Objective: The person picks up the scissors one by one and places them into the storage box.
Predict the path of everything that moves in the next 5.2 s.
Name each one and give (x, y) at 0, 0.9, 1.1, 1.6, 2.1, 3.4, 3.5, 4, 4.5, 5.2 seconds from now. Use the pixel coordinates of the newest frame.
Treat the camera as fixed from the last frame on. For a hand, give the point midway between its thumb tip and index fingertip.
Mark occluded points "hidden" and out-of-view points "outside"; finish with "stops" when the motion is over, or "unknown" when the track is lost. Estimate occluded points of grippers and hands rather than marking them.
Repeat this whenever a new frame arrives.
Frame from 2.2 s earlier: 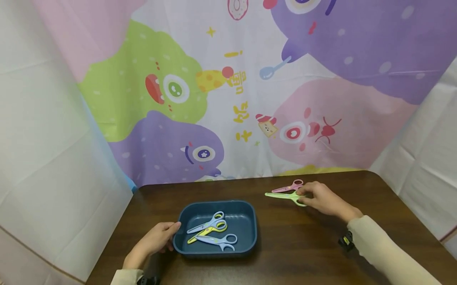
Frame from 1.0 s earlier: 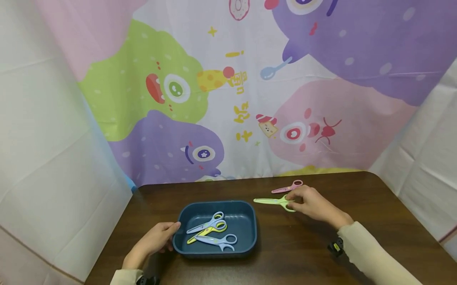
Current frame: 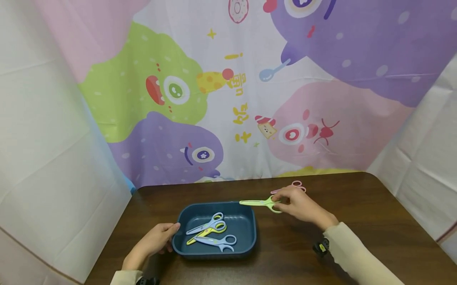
light green scissors: (263, 203) (250, 202) (248, 201) (241, 202) (232, 210) (211, 214) (210, 214) (208, 216) (205, 219) (198, 237)
right hand: (268, 201) (257, 199) (255, 199) (248, 199) (239, 204) (218, 207) (217, 207) (215, 208) (211, 211) (209, 213)

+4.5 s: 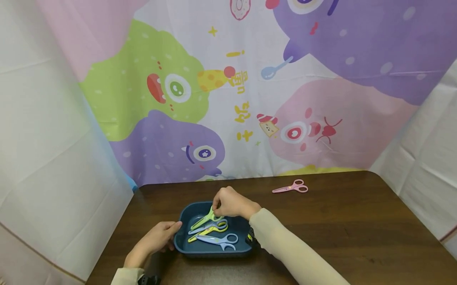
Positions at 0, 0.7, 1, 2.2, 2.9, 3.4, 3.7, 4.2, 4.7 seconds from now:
light green scissors: (206, 218) (200, 235) stops
right hand: (212, 209) (210, 212) (211, 210) (252, 187) (278, 172) (284, 175) (289, 180) (293, 184) (292, 185)

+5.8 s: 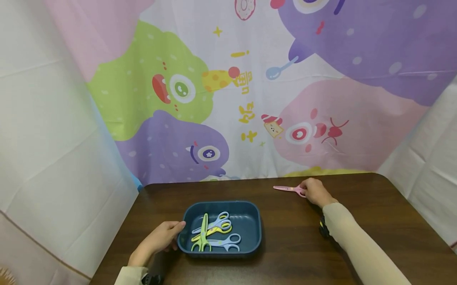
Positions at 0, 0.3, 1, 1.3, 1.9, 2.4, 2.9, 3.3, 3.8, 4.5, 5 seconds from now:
pink scissors: (293, 189) (293, 184) (279, 181) (275, 180) (269, 183) (258, 187) (247, 195) (239, 198) (232, 200) (221, 203) (217, 208)
right hand: (295, 188) (295, 185) (281, 182) (277, 182) (272, 185) (263, 189) (252, 193) (244, 196) (238, 197) (228, 199) (224, 203)

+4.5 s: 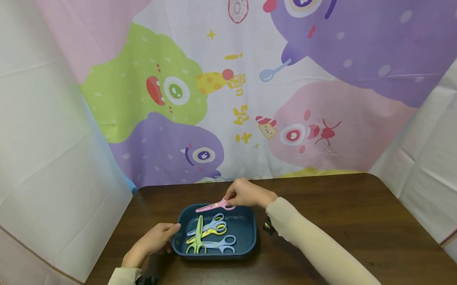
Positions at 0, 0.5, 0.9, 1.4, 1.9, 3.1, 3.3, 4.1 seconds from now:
pink scissors: (216, 205) (212, 210) (208, 212) (203, 217) (202, 222) (203, 229) stops
right hand: (224, 201) (219, 204) (215, 207) (212, 210) (209, 215) (211, 222) (211, 222) (213, 209)

